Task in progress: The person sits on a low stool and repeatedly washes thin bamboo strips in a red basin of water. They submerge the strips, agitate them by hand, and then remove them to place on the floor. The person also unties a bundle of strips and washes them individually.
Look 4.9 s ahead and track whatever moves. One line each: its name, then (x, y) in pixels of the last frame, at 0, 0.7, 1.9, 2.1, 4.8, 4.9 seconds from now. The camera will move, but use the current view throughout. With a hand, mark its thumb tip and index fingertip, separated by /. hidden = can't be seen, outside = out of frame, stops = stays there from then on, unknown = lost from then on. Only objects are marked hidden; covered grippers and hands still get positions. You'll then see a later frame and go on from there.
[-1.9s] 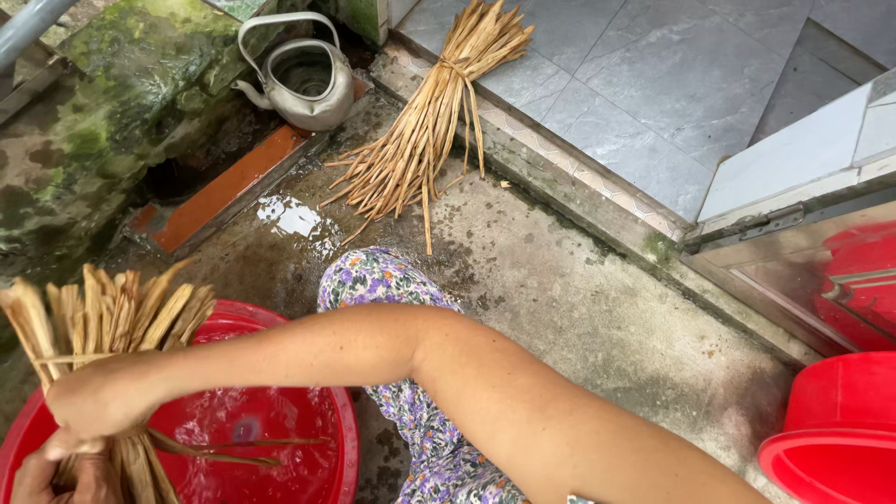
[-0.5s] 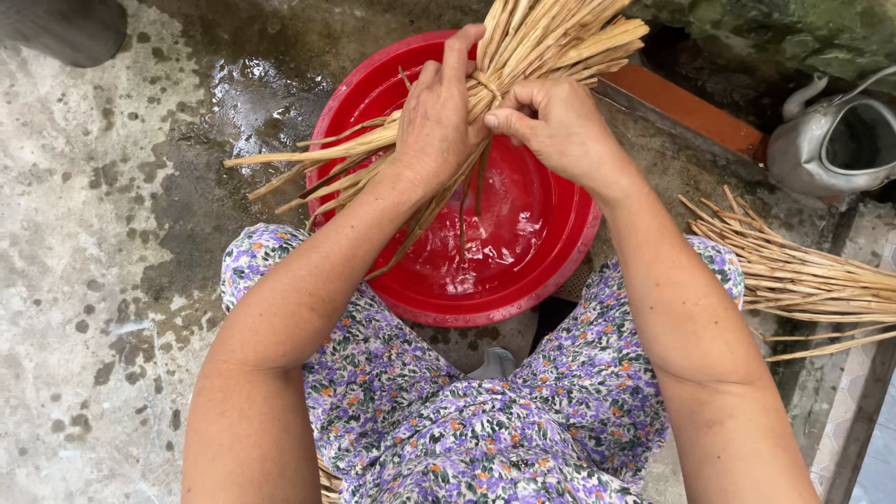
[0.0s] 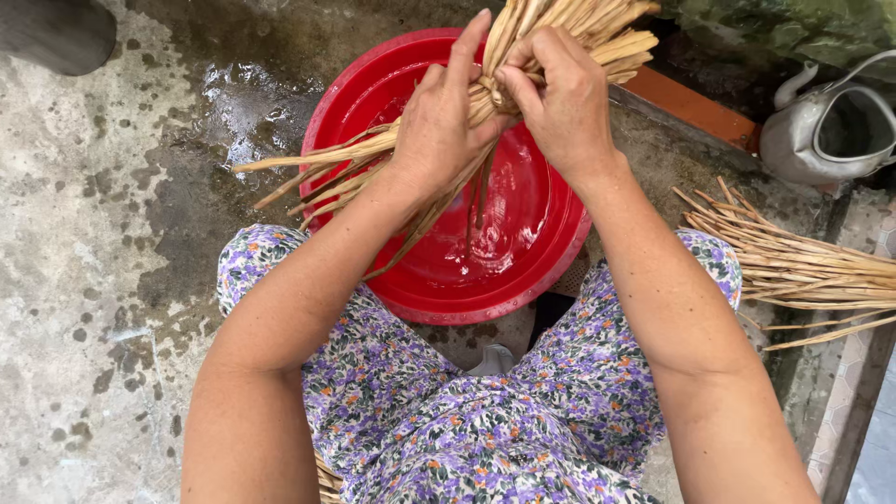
tied bundle of dried strips: (490, 95) (473, 88) (439, 78) (440, 75) (713, 363) (713, 363)
left hand: (507, 125)/(479, 16) (477, 85)/outside (441, 79)/(410, 50) (435, 86)/(411, 52) (98, 274)/(70, 262) (130, 323)/(98, 318)
right hand: (499, 65)/(517, 68) (499, 90)/(509, 80) (490, 105)/(480, 76) (485, 115)/(508, 61) (623, 62)/(613, 61) (588, 92)/(569, 77)

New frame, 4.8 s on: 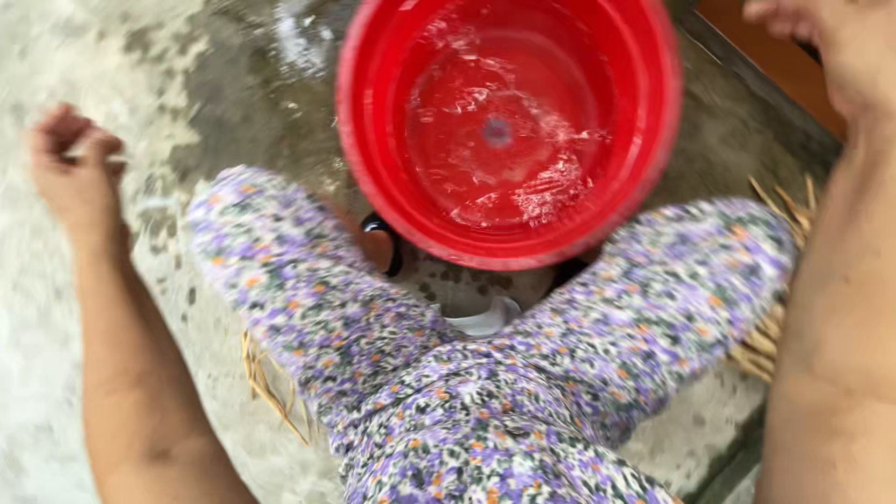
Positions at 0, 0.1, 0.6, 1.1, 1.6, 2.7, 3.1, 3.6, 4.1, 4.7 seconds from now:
thick bundle of dried strips: (273, 381) (273, 381) (261, 319) (66, 140) (488, 71) (519, 90) (510, 92) (532, 106) (521, 100) (501, 100)
single binding strip: hidden hidden hidden hidden hidden outside (558, 4) (599, 9) (608, 0) (571, 28)
left hand: (106, 143)/(78, 123) (139, 202)/(108, 190) (309, 273)/(266, 267) (224, 117)/(175, 63) (515, 39)/outside (538, 106)/(551, 70) (531, 118)/(544, 87) (554, 124)/(560, 105) (542, 122)/(549, 90) (515, 127)/(529, 78)
right hand: outside (695, 32)/(676, 9) (670, 89)/(668, 69) (561, 96)/(551, 69) (539, 44)/outside (594, 30)/outside (563, 55)/(596, 0) (624, 13)/(651, 6) (611, 7)/outside (627, 38)/(626, 28)

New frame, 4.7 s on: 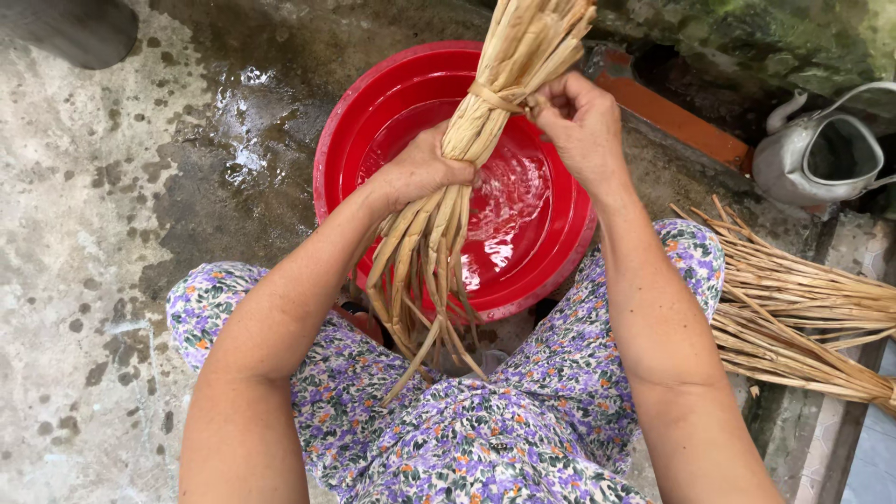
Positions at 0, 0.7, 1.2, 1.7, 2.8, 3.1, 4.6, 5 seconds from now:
thick bundle of dried strips: (459, 161) (427, 152) (246, 125) (195, 107) (432, 250) (438, 240) (121, 213) (255, 218)
single binding strip: (504, 101) (524, 73) (668, 55) (636, 118) (677, 247) (673, 231) (655, 144) (591, 152)
left hand: (475, 178)/(479, 141) (452, 163)/(467, 131) (253, 75)/(249, 63) (242, 109)/(240, 73) (450, 246)/(451, 229) (466, 241)/(462, 221) (182, 192)/(124, 157) (246, 168)/(219, 133)
right hand: (547, 103)/(545, 96) (623, 55)/(626, 36) (734, 56)/(749, 38) (737, 71)/(745, 56) (891, 254)/(869, 252) (852, 216)/(835, 214) (718, 100)/(731, 88) (658, 88)/(666, 76)

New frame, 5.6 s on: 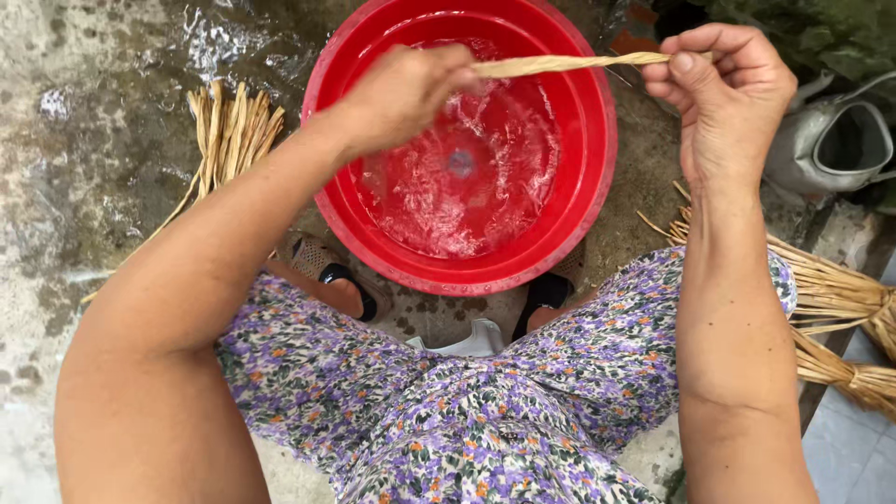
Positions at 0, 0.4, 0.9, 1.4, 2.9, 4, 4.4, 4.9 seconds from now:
single binding strip: (574, 62) (604, 62) (772, 158) (661, 216) stops
small bunch of thin strips: hidden hidden hidden hidden (199, 53) (416, 129) (442, 157) (442, 97)
left hand: (472, 85)/(475, 98) (396, 60)/(379, 61) (259, 45)/(241, 35) (182, 129)/(157, 130) (208, 74)/(184, 57) (437, 199)/(423, 198) (427, 203)/(415, 199) (438, 162)/(443, 173)
right hand: (686, 45)/(698, 34) (850, 84)/(850, 84) (883, 175)/(879, 157) (718, 233)/(726, 226) (668, 166)/(661, 140) (429, 226)/(436, 222) (489, 201)/(494, 169) (459, 169)/(450, 176)

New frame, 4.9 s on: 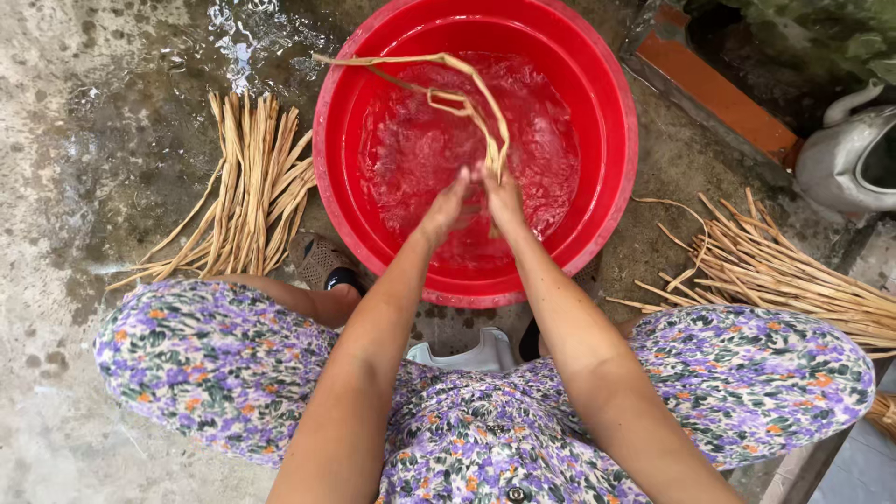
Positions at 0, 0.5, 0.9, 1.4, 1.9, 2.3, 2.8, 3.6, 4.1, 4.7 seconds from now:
small bunch of thin strips: (469, 98) (437, 121) (484, 92) (483, 173) (465, 105) (531, 180) (392, 76) (459, 92) (418, 95) (450, 127)
left hand: (462, 170)/(468, 178) (459, 189)/(462, 189) (486, 164)/(483, 190) (377, 194)/(368, 191) (447, 163)/(434, 177) (456, 219)/(436, 220) (364, 147)/(369, 124) (344, 113)/(355, 118) (457, 190)/(450, 181) (388, 161)/(393, 158)
right hand: (484, 174)/(474, 180) (438, 222)/(436, 210) (483, 145)/(468, 144) (632, 123)/(622, 124) (474, 131)/(450, 137) (597, 130)/(583, 125) (524, 114)/(491, 122) (613, 136)/(589, 141) (459, 128)/(450, 125) (596, 150)/(554, 166)

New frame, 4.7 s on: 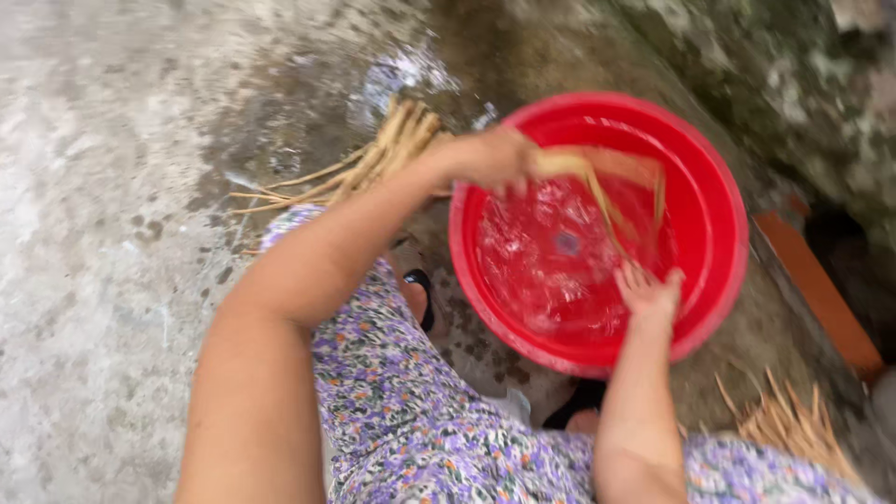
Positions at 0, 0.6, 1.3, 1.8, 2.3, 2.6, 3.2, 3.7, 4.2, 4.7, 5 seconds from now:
small bunch of thin strips: (595, 182) (588, 242) (575, 161) (571, 204) (568, 205) (588, 270) (581, 226) (598, 172) (574, 280) (577, 202) (575, 210)
left hand: (529, 187)/(531, 187) (556, 268)/(532, 268) (516, 176)/(510, 167) (502, 245)/(496, 244) (562, 288)/(549, 286) (557, 273)/(532, 273) (552, 275)/(526, 275) (522, 190)/(515, 202) (553, 292)/(536, 296) (503, 222)/(497, 215) (493, 233)/(486, 230)
right hand: (687, 261)/(638, 261) (615, 221)/(607, 213) (604, 253)/(603, 249) (588, 264)/(585, 266) (548, 246)/(539, 246) (641, 251)/(631, 242) (575, 212)/(564, 206) (643, 233)/(600, 229) (606, 248)/(600, 242) (534, 243)/(535, 238) (535, 248)/(542, 246)

